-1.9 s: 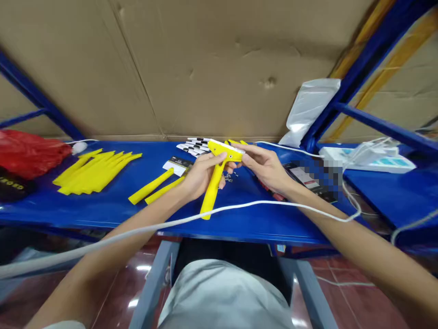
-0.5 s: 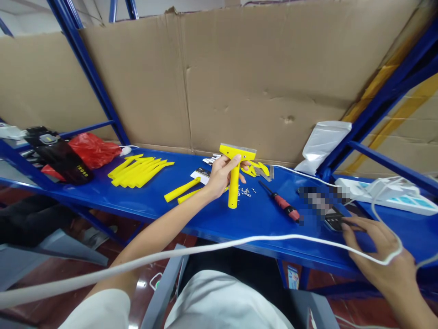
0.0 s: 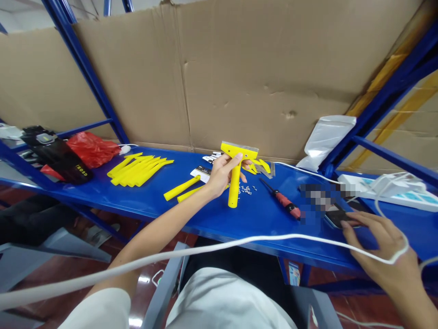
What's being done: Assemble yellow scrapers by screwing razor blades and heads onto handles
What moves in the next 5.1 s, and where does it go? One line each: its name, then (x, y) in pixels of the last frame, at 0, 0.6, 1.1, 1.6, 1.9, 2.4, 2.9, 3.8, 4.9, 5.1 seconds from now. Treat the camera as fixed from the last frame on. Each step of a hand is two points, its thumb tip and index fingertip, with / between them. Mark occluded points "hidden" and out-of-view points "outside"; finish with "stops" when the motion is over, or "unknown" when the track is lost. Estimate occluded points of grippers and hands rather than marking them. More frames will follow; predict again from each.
yellow scraper with blade: (236, 171) (238, 173) (239, 180) (239, 181) (239, 182) (240, 182) (239, 186) (238, 185) (241, 187) (244, 188)
left hand: (247, 154)/(245, 158) (249, 156)/(248, 160) (253, 163)/(251, 168) (252, 164)/(251, 169) (253, 166)/(252, 169) (253, 166)/(252, 169) (252, 170)/(254, 173) (250, 167)/(252, 171) (256, 172)/(257, 175) (259, 177)/(258, 181)
right hand: (343, 223)/(345, 220) (337, 223)/(337, 217) (289, 196)/(285, 187) (250, 188)/(247, 188) (250, 188)/(250, 189) (251, 189)/(252, 191) (262, 170)/(265, 169) (265, 170)/(268, 170) unknown

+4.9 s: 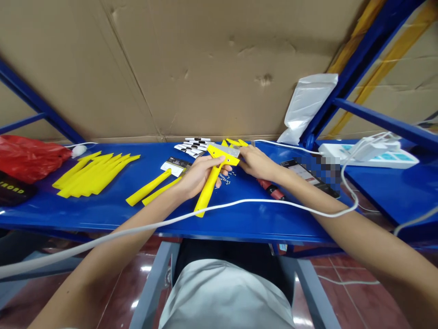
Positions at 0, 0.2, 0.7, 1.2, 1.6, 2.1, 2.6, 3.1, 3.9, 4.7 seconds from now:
yellow scraper with blade: (213, 178) (216, 179) (218, 186) (217, 188) (214, 181) (214, 179) (215, 179) (217, 166) (221, 159) (179, 178)
left hand: (227, 158)/(229, 161) (231, 163)/(232, 168) (240, 171)/(238, 179) (240, 173)/(237, 178) (232, 163)/(233, 169) (233, 162)/(231, 166) (233, 162)/(232, 170) (234, 165)/(223, 144) (227, 168)/(235, 163) (179, 149)/(183, 137)

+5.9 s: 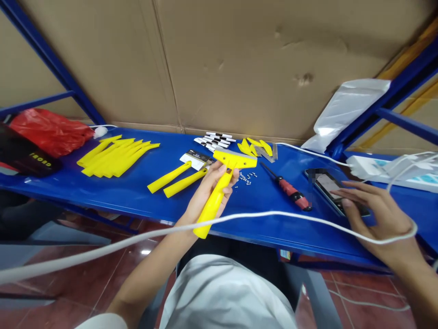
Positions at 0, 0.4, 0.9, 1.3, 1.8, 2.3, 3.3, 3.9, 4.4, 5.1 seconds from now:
yellow scraper with blade: (220, 189) (216, 189) (217, 189) (218, 190) (218, 190) (219, 191) (225, 194) (225, 194) (225, 196) (227, 199)
small silver screw: hidden hidden hidden hidden hidden hidden (343, 128) (353, 120) (294, 147) (252, 176)
left hand: (224, 166)/(224, 153) (220, 167)/(220, 158) (222, 167)/(222, 157) (223, 168)/(222, 156) (224, 168)/(223, 160) (224, 168)/(224, 160) (232, 174)/(229, 169) (231, 175)/(229, 169) (233, 176)/(231, 171) (238, 179)/(233, 169)
right hand: (342, 203)/(335, 193) (322, 180)/(316, 169) (314, 170)/(306, 162) (316, 169)/(306, 162) (284, 172)/(280, 167) (255, 176)/(257, 176) (347, 127)/(355, 122) (344, 127)/(354, 120) (296, 153)/(298, 148) (253, 186)/(254, 181)

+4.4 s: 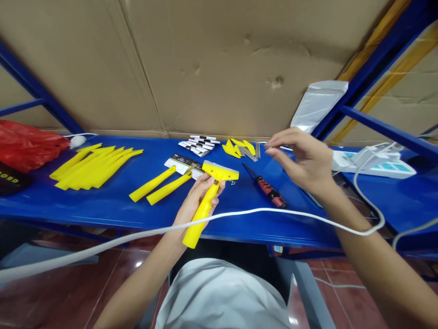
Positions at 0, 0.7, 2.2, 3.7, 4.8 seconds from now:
yellow scraper with blade: (208, 198) (209, 201) (211, 203) (187, 194) (207, 191)
small silver screw: (266, 147) (231, 177) (232, 179) (210, 152) (229, 155)
left hand: (214, 178)/(213, 173) (219, 181)/(215, 172) (220, 182)/(217, 174) (184, 163)/(181, 148) (207, 166)/(206, 151)
right hand: (268, 152)/(268, 148) (232, 186)/(234, 182) (234, 185)/(237, 177) (263, 179)/(261, 173) (248, 166)/(248, 168)

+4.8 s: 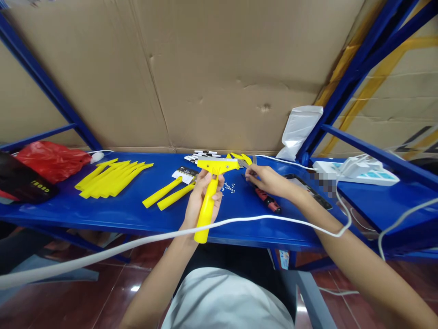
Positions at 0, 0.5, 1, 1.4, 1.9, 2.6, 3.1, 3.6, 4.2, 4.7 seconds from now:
yellow scraper with blade: (210, 195) (214, 195) (219, 200) (232, 209) (235, 214) (237, 214) (236, 215) (236, 214) (236, 214) (229, 206)
small silver screw: (227, 165) (233, 170) (241, 179) hidden hidden hidden hidden hidden hidden (248, 183)
left hand: (211, 174)/(209, 162) (217, 176)/(213, 166) (222, 185)/(219, 169) (240, 189)/(238, 185) (246, 192)/(246, 185) (246, 193)/(245, 186) (246, 193)/(245, 186) (247, 193)/(245, 187) (247, 194)/(246, 186) (233, 186)/(231, 180)
right hand: (246, 176)/(245, 177) (294, 192)/(291, 191) (304, 199)/(302, 197) (276, 175)/(270, 175) (243, 185)/(244, 184) (243, 187)/(244, 189) (242, 186)/(242, 188) (240, 188)/(242, 188) (240, 189)/(247, 183) (274, 178)/(274, 175)

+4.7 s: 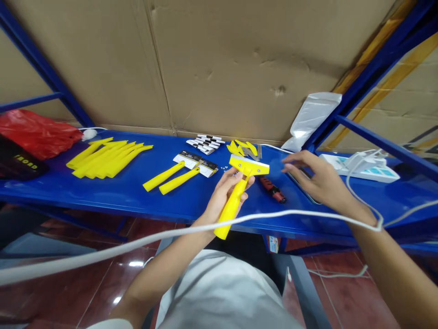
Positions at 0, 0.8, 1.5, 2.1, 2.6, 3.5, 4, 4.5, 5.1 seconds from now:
yellow scraper with blade: (237, 193) (214, 195) (220, 196) (235, 194) (234, 193) (237, 195) (237, 193) (233, 191) (231, 191)
red and black screwdriver: (270, 187) (270, 187) (270, 187) (270, 187) (270, 187) (270, 187) (280, 177) (312, 179) (310, 177)
small silver screw: (259, 170) (245, 156) (251, 160) (257, 173) (255, 174) (258, 176) (256, 175) (256, 168) (255, 167)
small silver screw: (240, 164) (210, 153) (219, 154) (240, 168) (239, 169) (243, 171) (241, 170) (235, 164) (234, 164)
left hand: (243, 173)/(240, 166) (219, 165)/(214, 145) (226, 168)/(222, 158) (242, 174)/(240, 166) (242, 175)/(240, 168) (246, 177)/(243, 172) (244, 175)/(241, 168) (239, 171)/(235, 165) (237, 172)/(235, 165)
right hand: (286, 167)/(284, 164) (307, 194)/(309, 187) (304, 195)/(309, 186) (294, 192)/(299, 179) (289, 187)/(296, 173) (269, 204)/(271, 184) (286, 190)/(288, 175) (317, 191)/(321, 178) (315, 188)/(318, 177)

